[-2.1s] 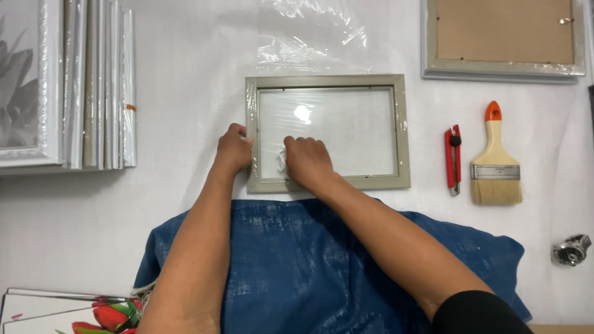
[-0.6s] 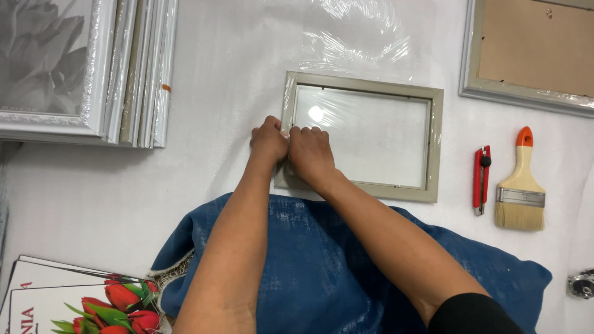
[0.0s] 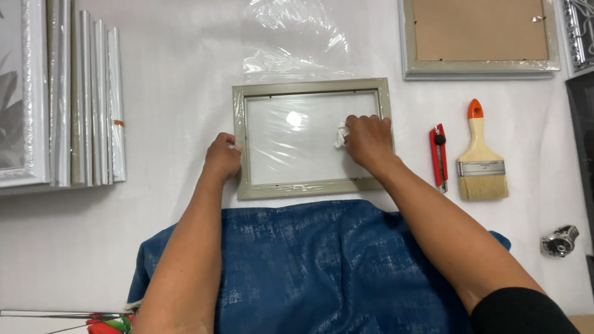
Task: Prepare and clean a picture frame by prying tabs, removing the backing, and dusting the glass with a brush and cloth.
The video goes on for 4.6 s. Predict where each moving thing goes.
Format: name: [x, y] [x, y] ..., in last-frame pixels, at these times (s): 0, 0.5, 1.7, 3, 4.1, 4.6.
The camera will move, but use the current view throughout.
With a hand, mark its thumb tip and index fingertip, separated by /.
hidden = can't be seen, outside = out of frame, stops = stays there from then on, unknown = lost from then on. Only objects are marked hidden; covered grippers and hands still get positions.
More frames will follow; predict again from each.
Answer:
crumpled white cloth: [342, 136] [369, 135] [331, 123] [231, 130] [311, 111] [235, 112]
right hand: [350, 141]/[350, 129] [380, 141]/[378, 128] [341, 128]/[339, 116] [243, 132]/[238, 121] [318, 117]/[317, 105] [246, 113]/[240, 104]

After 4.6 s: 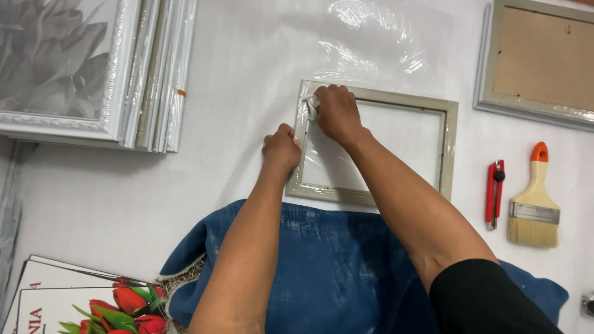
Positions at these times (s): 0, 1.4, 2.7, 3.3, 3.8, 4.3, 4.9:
crumpled white cloth: [312, 105] [421, 160] [376, 176] [327, 169] [319, 164] [323, 134] [424, 127]
right hand: [322, 108]/[318, 98] [432, 166]/[429, 153] [387, 182]/[383, 170] [338, 172]/[332, 161] [329, 166]/[323, 155] [332, 140]/[328, 129] [435, 136]/[431, 124]

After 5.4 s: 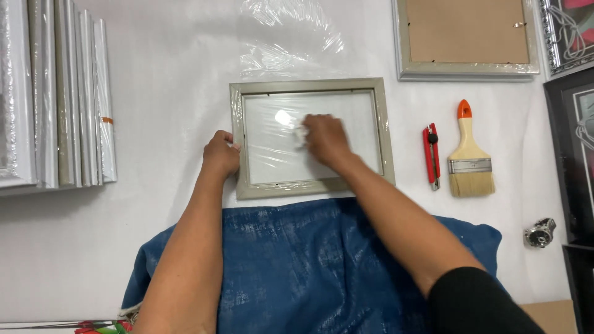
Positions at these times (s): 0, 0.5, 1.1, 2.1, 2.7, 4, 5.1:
crumpled white cloth: [301, 136] [274, 162] [359, 99] [422, 110] stops
wooden paintbrush with orange tip: [469, 154] [469, 154] [469, 154] [463, 157] [461, 87] [386, 98] [376, 148]
right hand: [312, 143]/[305, 128] [284, 165]/[274, 156] [371, 105]/[369, 96] [464, 108]/[477, 105] [472, 78]/[474, 71] [382, 107]/[385, 93] [375, 153]/[370, 141]

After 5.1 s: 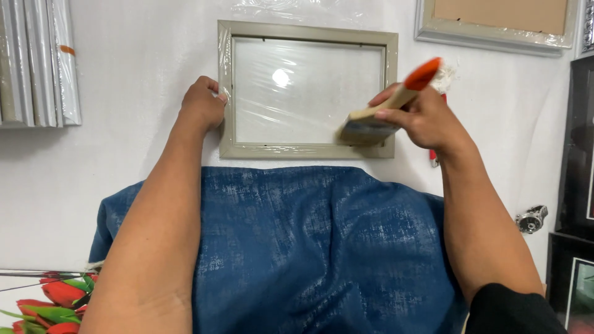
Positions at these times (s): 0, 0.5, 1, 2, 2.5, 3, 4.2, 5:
wooden paintbrush with orange tip: [379, 113] [326, 111] [250, 97] [339, 7] [273, 64] [303, 65] [353, 94] [278, 108]
right hand: [378, 119]/[373, 103] [319, 107]/[319, 102] [244, 92]/[247, 85] outside [260, 77]/[255, 59] [297, 81]/[280, 59] [344, 84]/[360, 94] [272, 105]/[273, 88]

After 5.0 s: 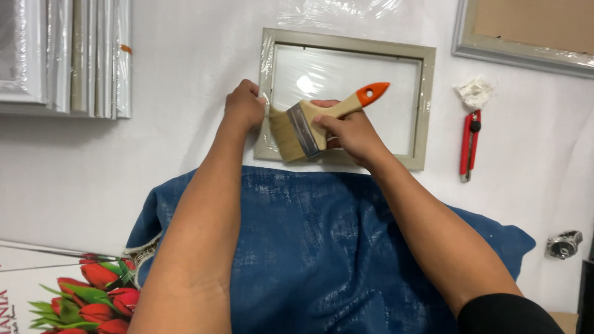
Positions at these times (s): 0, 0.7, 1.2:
wooden paintbrush with orange tip: [318, 122] [459, 131] [535, 165]
right hand: [312, 118]/[313, 101] [458, 135]/[456, 124] [545, 153]/[544, 142]

